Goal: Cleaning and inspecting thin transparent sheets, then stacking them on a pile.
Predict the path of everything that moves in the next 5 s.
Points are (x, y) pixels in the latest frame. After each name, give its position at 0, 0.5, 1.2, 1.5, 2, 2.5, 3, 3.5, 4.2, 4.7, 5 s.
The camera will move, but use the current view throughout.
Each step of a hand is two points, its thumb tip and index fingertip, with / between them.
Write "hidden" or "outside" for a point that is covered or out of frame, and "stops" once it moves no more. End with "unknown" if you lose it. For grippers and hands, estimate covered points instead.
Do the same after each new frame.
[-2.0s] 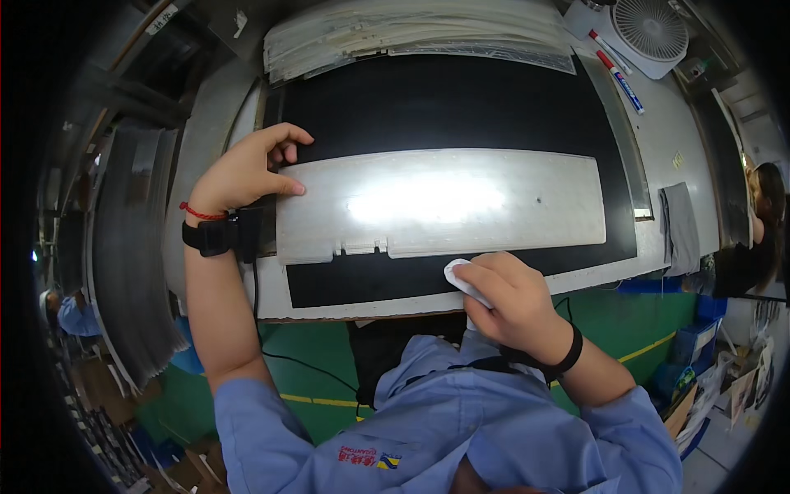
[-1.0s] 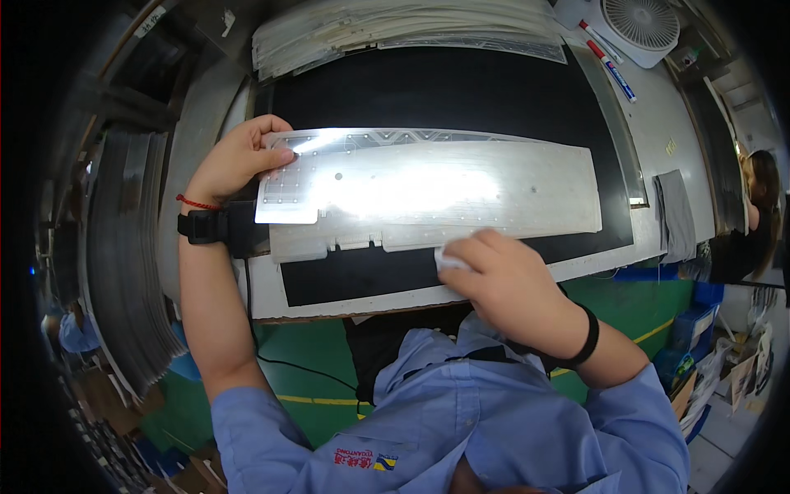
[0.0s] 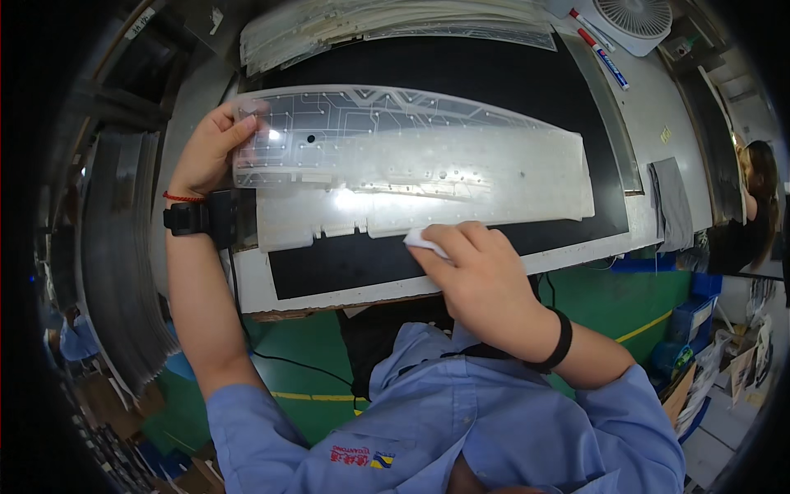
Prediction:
white wiping cloth: (422, 242) (453, 272) (510, 236) (515, 242) (506, 236) (533, 246) (557, 221) (556, 198) (548, 222) (484, 259) (467, 261)
transparent printed circuit sheet: (410, 146) (399, 176) (390, 162) (392, 165) (388, 162) (388, 159) (396, 92) (396, 140) (396, 141) (424, 110) (411, 144)
left hand: (252, 124)/(266, 111) (237, 113)/(245, 106) (234, 109)/(241, 109) (236, 112)/(243, 111) (235, 112)/(241, 110) (235, 108)/(240, 107) (233, 102)/(239, 98) (235, 109)/(240, 106) (235, 108)/(241, 106) (233, 99)/(243, 94) (233, 91)/(259, 97)
right hand: (444, 276)/(423, 248) (475, 300)/(450, 278) (524, 266)/(514, 247) (528, 271)/(518, 254) (523, 268)/(512, 250) (548, 269)/(536, 254) (560, 241)/(544, 221) (560, 219)/(546, 203) (563, 249)/(551, 232) (498, 284)/(485, 268) (485, 288)/(466, 268)

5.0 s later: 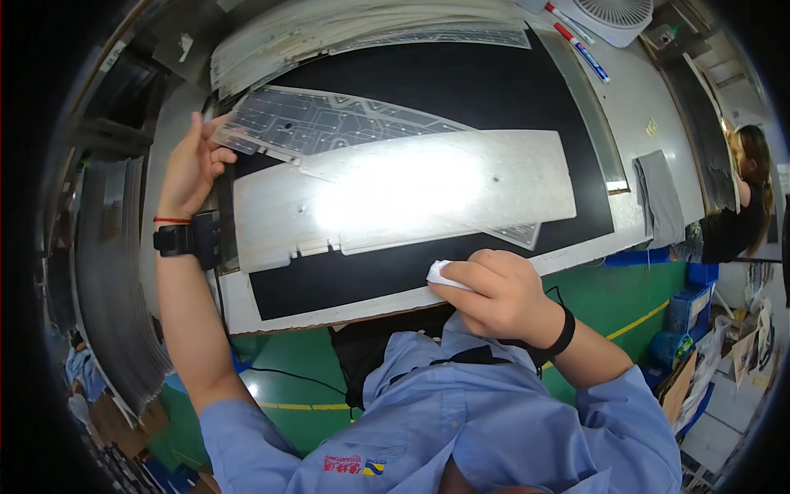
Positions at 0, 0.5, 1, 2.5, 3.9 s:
white wiping cloth: (443, 274) (443, 273) (444, 274) (440, 273) (520, 217)
transparent printed circuit sheet: (385, 156) (383, 141) (363, 28) hidden hidden
transparent printed circuit sheet: hidden (396, 195) (396, 195) (413, 137) (364, 177)
left hand: (206, 115)/(233, 118) (224, 124)/(235, 127) (206, 103)/(217, 88) (186, 140)/(190, 130) (207, 136)/(215, 136)
right hand: (463, 300)/(441, 282) (459, 294)/(442, 283) (456, 293)/(442, 283) (459, 294)/(437, 283) (523, 237)/(515, 215)

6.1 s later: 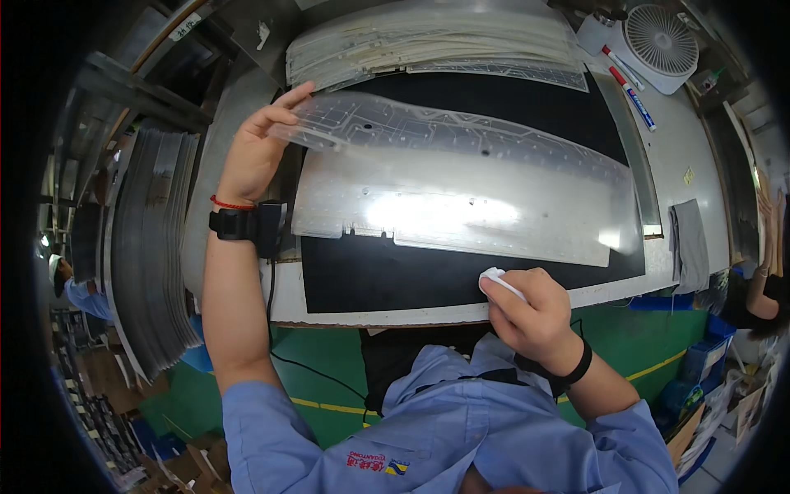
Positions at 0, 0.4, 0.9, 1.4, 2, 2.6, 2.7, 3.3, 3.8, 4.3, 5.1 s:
white wiping cloth: (499, 280) (496, 281) (495, 282) (492, 281) (491, 280) (488, 281) (487, 281) (429, 253) (383, 276) (377, 270) (376, 272)
transparent printed circuit sheet: (463, 161) (449, 185) (440, 48) hidden hidden hidden hidden hidden hidden hidden hidden
transparent printed circuit sheet: hidden (456, 202) (456, 202) (456, 205) (462, 202) (507, 162) (504, 165) (474, 191) stops
left hand: (289, 121)/(299, 111) (305, 126)/(320, 126) (274, 92)/(286, 78) (312, 170)/(317, 146) (306, 151)/(311, 152) (308, 151)/(310, 147) (329, 169)/(338, 157) (371, 216)/(376, 205) (383, 240)/(381, 230) stops
right hand: (499, 300)/(487, 280) (500, 299)/(484, 284) (495, 301)/(486, 281) (493, 301)/(484, 281) (493, 302)/(486, 282) (490, 300)/(481, 284) (489, 300)/(479, 285) (448, 282)/(425, 255) (401, 310)/(395, 293) (400, 300)/(392, 283) (395, 305)/(388, 288)

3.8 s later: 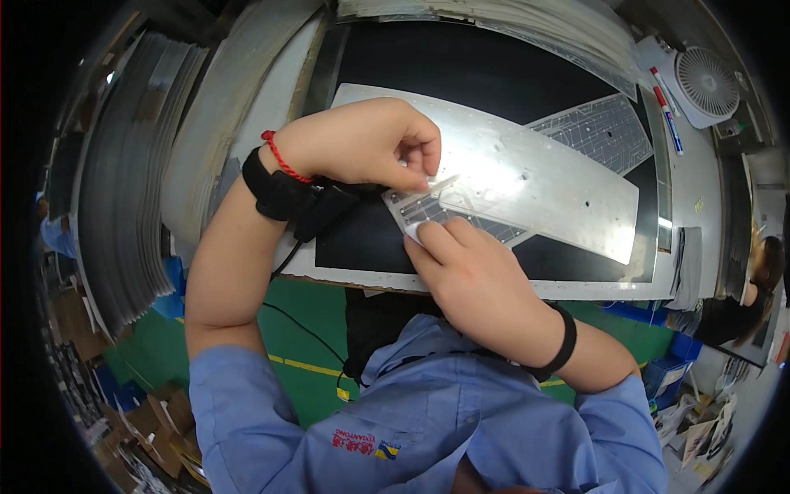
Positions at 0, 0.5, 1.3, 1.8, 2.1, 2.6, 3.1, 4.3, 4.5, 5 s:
white wiping cloth: (415, 231) (409, 224) (406, 225) (455, 296) (519, 255) (511, 255) stops
transparent printed circuit sheet: (525, 170) (521, 165) (522, 165) (520, 145) (528, 129) (511, 96) (511, 69) (507, 18) (499, 16) (495, 19)
left hand: (424, 190)/(421, 179) (420, 188)/(418, 177) (421, 187)/(419, 176) (425, 106)/(439, 83) (403, 113)/(413, 102) (341, 35)/(356, 21) (328, 22)/(344, 18) outside (315, 9)/(326, 5) outside
right hand: (430, 273)/(425, 253) (430, 262)/(423, 241) (423, 266)/(417, 245) (468, 324)/(446, 302) (522, 279)/(507, 255) (513, 280)/(504, 257) (513, 283)/(505, 256) (509, 288)/(499, 259) (508, 288)/(500, 259) (510, 277)/(503, 253)

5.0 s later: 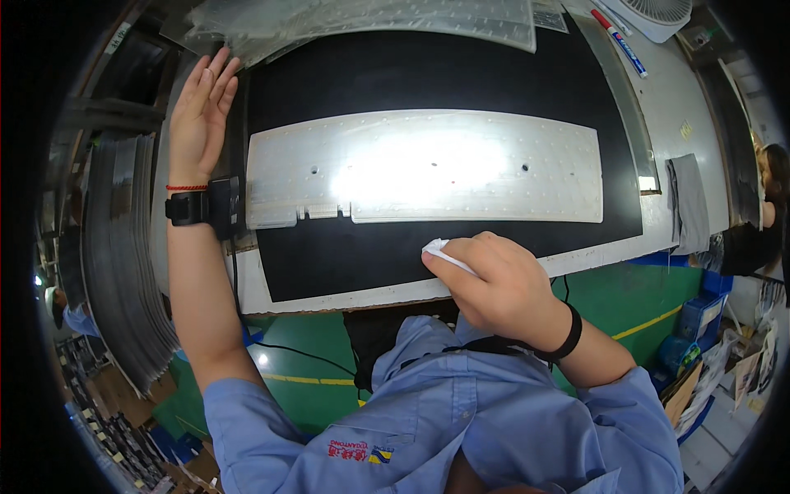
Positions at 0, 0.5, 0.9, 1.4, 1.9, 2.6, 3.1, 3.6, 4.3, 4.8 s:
white wiping cloth: (442, 253) (443, 251) (443, 249) (443, 251) (443, 251) (444, 251) (443, 249) (441, 252) (490, 171) (464, 171)
transparent printed circuit sheet: (370, 12) (363, 28) (366, 38) (394, 31) outside hidden hidden hidden hidden hidden
transparent printed circuit sheet: hidden hidden hidden (422, 166) (422, 166) (420, 165) (418, 159) (433, 141) (411, 186) (404, 184)
left hand: (203, 64)/(213, 51) (209, 72)/(221, 60) (214, 79)/(226, 78) (217, 78)/(234, 70) (214, 69)/(222, 52) (265, 155)/(266, 117) (261, 119)/(263, 115) (223, 128)/(231, 119) (272, 124)/(283, 99) (276, 125)/(281, 106)
right hand: (457, 274)/(430, 255) (457, 277)/(434, 253) (457, 275)/(431, 254) (456, 273)/(434, 253) (455, 275)/(434, 253) (460, 271)/(432, 253) (455, 277)/(437, 253) (454, 274)/(430, 256) (509, 209)/(497, 192) (493, 203)/(485, 192)

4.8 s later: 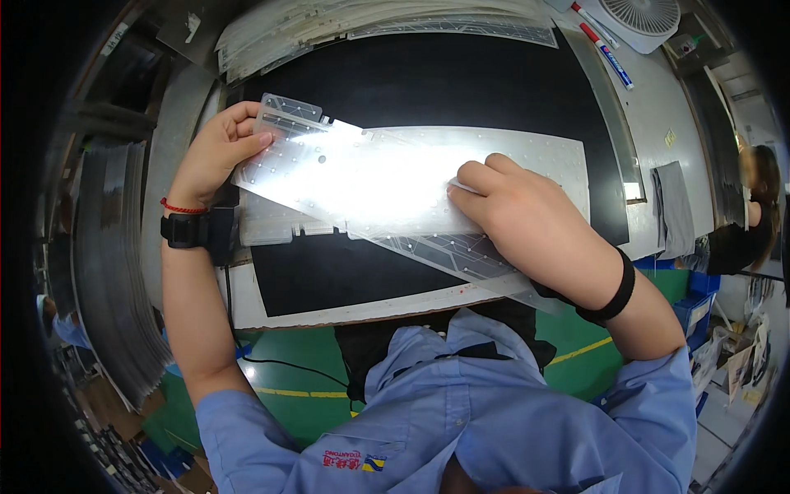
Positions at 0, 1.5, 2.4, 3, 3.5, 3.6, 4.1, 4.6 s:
white wiping cloth: (459, 185) (447, 244) (416, 281) (486, 223) (423, 148) (430, 148) (553, 134) (564, 99)
transparent printed circuit sheet: (401, 198) (401, 198) (397, 204) (389, 205) (386, 206) (386, 205) (394, 201) (394, 195)
right hand: (487, 216)/(479, 206) (470, 282)/(438, 247) (456, 316)/(409, 291) (472, 199)/(484, 189) (447, 178)/(436, 169) (453, 178)/(444, 170) (559, 88)/(559, 55) (450, 138)/(446, 127)

